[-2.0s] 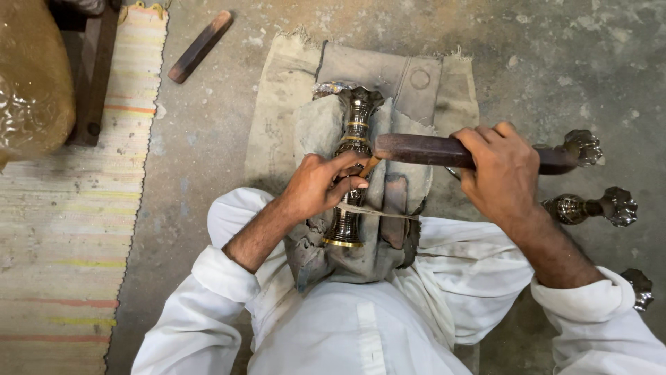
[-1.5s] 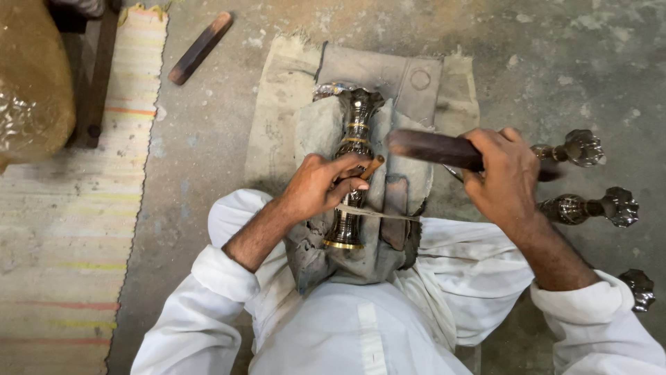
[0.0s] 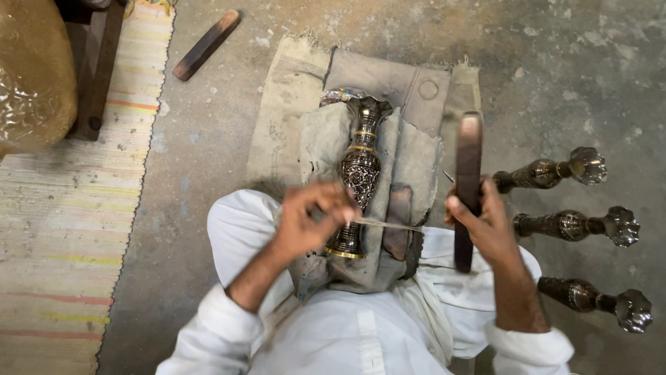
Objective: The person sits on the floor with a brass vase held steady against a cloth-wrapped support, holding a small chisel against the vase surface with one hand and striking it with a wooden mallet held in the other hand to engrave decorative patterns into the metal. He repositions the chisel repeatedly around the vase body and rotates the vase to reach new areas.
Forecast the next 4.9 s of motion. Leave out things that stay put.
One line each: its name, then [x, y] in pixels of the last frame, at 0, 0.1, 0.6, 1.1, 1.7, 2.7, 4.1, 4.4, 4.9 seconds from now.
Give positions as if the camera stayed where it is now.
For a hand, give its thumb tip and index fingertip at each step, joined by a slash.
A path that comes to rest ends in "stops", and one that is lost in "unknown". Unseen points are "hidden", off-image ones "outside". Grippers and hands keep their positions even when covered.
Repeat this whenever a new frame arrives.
small orange-handled chisel: [347, 206] [363, 245] [397, 251] [330, 178] [347, 179] [360, 178] [346, 182] stops
dark wooden mallet stick: [468, 191] [462, 202] [427, 252] [435, 233] [456, 164] [463, 137] [454, 150] [448, 139] [452, 149]
thin grey cord strap: [383, 224] [363, 220] [367, 219] [378, 221] stops
left hand: [349, 210]/[339, 215] [372, 249]/[374, 238] [389, 262]/[398, 242] [341, 194]/[329, 172] [359, 190]/[351, 169] [363, 189]/[355, 168] [355, 193]/[345, 171] stops
right hand: [448, 197]/[458, 185] [465, 199]/[447, 192] [413, 224]/[406, 223] [421, 213]/[415, 225] [432, 172]/[449, 166] [452, 147]/[460, 129] [450, 160]/[444, 143] [448, 138]/[446, 129] [449, 158]/[441, 139]

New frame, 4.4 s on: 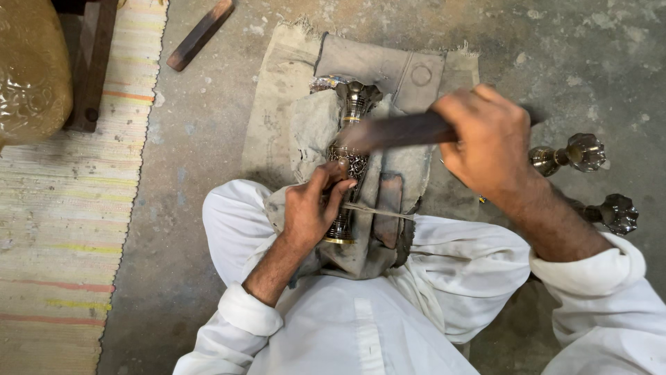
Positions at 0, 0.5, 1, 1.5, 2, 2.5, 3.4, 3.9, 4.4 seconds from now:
small orange-handled chisel: [338, 172] [337, 170] [304, 153] [342, 158] [351, 155] [352, 155] [352, 158] [352, 158] [335, 145]
dark wooden mallet stick: [439, 126] [444, 136] [440, 144] [446, 169] [458, 129] [458, 110] [468, 124] [462, 103] [447, 159]
left hand: [348, 183]/[335, 164] [344, 184]/[333, 160] [318, 165]/[307, 149] [358, 173]/[358, 143] [357, 170]/[345, 146] [358, 169]/[347, 144] [358, 172]/[345, 149] [357, 172]/[348, 147] [344, 161]/[337, 137]
right hand: [439, 125]/[437, 116] [441, 145]/[433, 126] [433, 160]/[441, 142] [428, 186]/[440, 173] [447, 139]/[441, 117] [448, 125]/[455, 107] [462, 138]/[451, 114] [455, 120]/[464, 105] [434, 180]/[447, 167]

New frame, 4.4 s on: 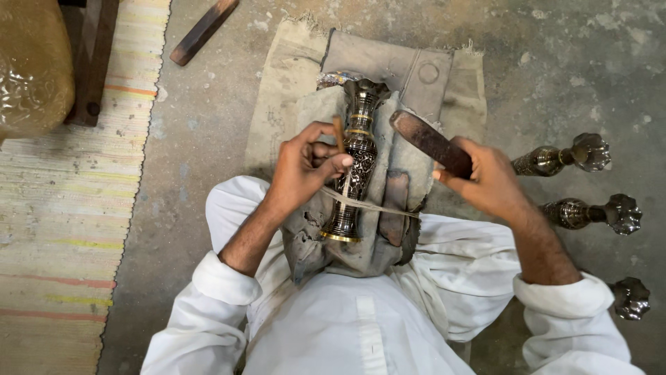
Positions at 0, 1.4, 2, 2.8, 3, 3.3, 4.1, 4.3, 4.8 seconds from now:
small orange-handled chisel: [340, 142] [379, 170] [379, 171] [376, 173] [365, 167] [366, 175] stops
dark wooden mallet stick: [452, 157] [473, 169] [467, 174] [483, 172] [470, 186] [466, 167] [472, 154] [467, 164] [471, 156]
left hand: [349, 158]/[343, 134] [375, 185]/[380, 164] [375, 186]/[380, 165] [369, 186]/[377, 165] [365, 182]/[373, 156] [362, 190]/[368, 165] [356, 187]/[364, 165] stops
right hand: [438, 178]/[451, 166] [460, 177]/[473, 160] [461, 182]/[468, 163] [467, 175]/[476, 166] [463, 195]/[463, 173] [446, 174]/[462, 166] [461, 166]/[464, 148] [464, 172]/[462, 150] [461, 168]/[471, 147]

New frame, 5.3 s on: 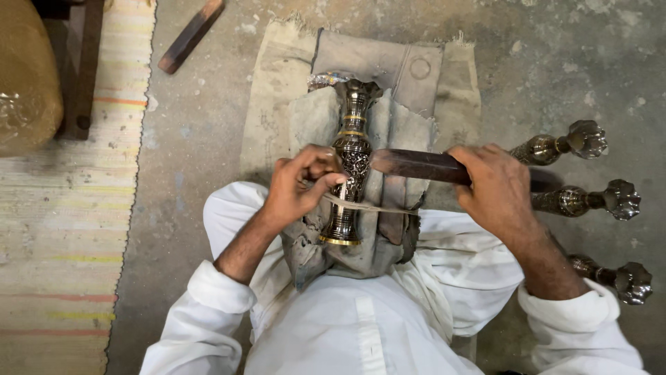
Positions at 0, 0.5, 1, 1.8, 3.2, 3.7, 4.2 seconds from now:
small orange-handled chisel: [335, 169] [338, 174] [341, 171] [344, 172] [361, 166] stops
dark wooden mallet stick: [463, 171] [444, 161] [443, 125] [438, 112] [458, 144] [460, 148] [468, 125]
left hand: [344, 178]/[340, 153] [352, 184]/[339, 165] [352, 183]/[336, 171] [355, 183]/[340, 165] [365, 180]/[359, 155] stops
right hand: [456, 183]/[453, 158] [434, 169]/[442, 151] [436, 126]/[427, 111] [431, 131]/[435, 108] [448, 149]/[447, 141] [456, 154]/[451, 140] [446, 142]/[455, 125]

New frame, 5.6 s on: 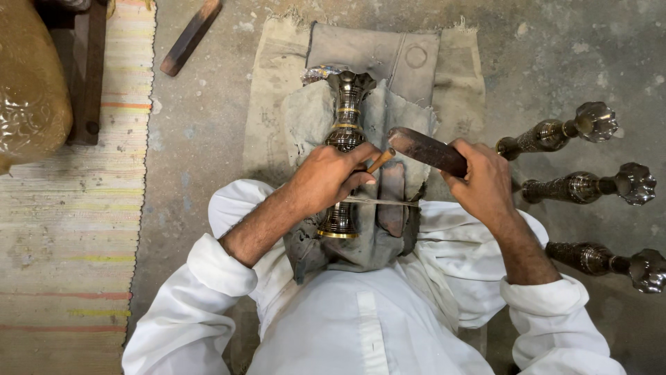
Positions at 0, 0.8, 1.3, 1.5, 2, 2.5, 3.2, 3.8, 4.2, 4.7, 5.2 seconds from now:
small orange-handled chisel: [377, 164] [380, 162] [378, 164] [379, 162] [344, 152] [300, 176] [308, 193] [309, 191] [291, 174] [313, 167] [322, 177]
dark wooden mallet stick: [450, 159] [480, 142] [459, 160] [463, 157] [454, 171] [399, 193] [395, 222] [365, 235] [400, 215] [386, 211] [375, 217]
thin grey cord strap: [377, 202] [377, 202] [377, 202] [377, 202] [377, 202] [350, 200] [352, 210] [364, 208] [354, 207] [354, 205] hidden
left hand: [375, 180]/[374, 156] [377, 176]/[376, 155] [375, 176]/[378, 153] [376, 177]/[378, 153] [350, 168]/[345, 143] [306, 190]/[302, 170] [313, 209]/[307, 188] [313, 210]/[307, 189] [300, 186]/[293, 168] [324, 180]/[313, 159] [335, 184]/[322, 170]
right hand: [443, 172]/[451, 157] [450, 156]/[462, 149] [463, 167]/[461, 153] [466, 167]/[463, 152] [444, 187]/[456, 168] [384, 214]/[387, 198] [370, 250]/[384, 218] [366, 243]/[372, 229] [371, 240]/[386, 227] [362, 245]/[379, 230] [358, 238]/[372, 218]

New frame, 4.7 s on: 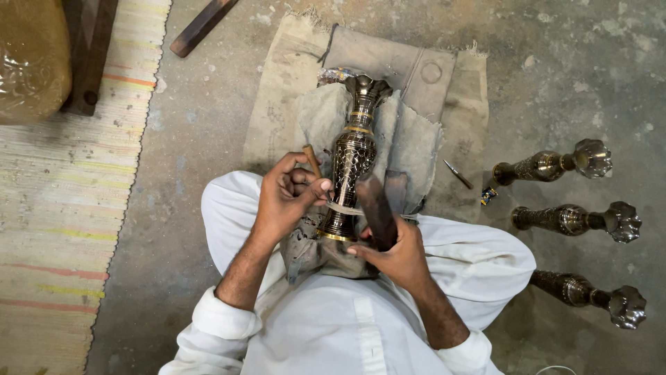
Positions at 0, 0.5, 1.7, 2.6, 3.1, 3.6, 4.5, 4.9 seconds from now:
small orange-handled chisel: [315, 168] [323, 178] [334, 157] [350, 163] [352, 163] [353, 162] [354, 164] [348, 163]
dark wooden mallet stick: [381, 220] [370, 224] [431, 205] [461, 127] [472, 123] [467, 124] [468, 123] [454, 133]
thin grey cord strap: [352, 210] hidden [369, 212] [376, 213] stops
left hand: [324, 181]/[316, 159] [335, 187]/[324, 171] [346, 169]/[333, 150] [358, 174]/[344, 153] stops
right hand: [354, 251]/[372, 238] [350, 244]/[367, 225] [425, 211]/[418, 191] [458, 132]/[447, 118] [463, 132]/[455, 113] [457, 127]/[455, 113] [466, 128]/[457, 110] [442, 146]/[447, 128]

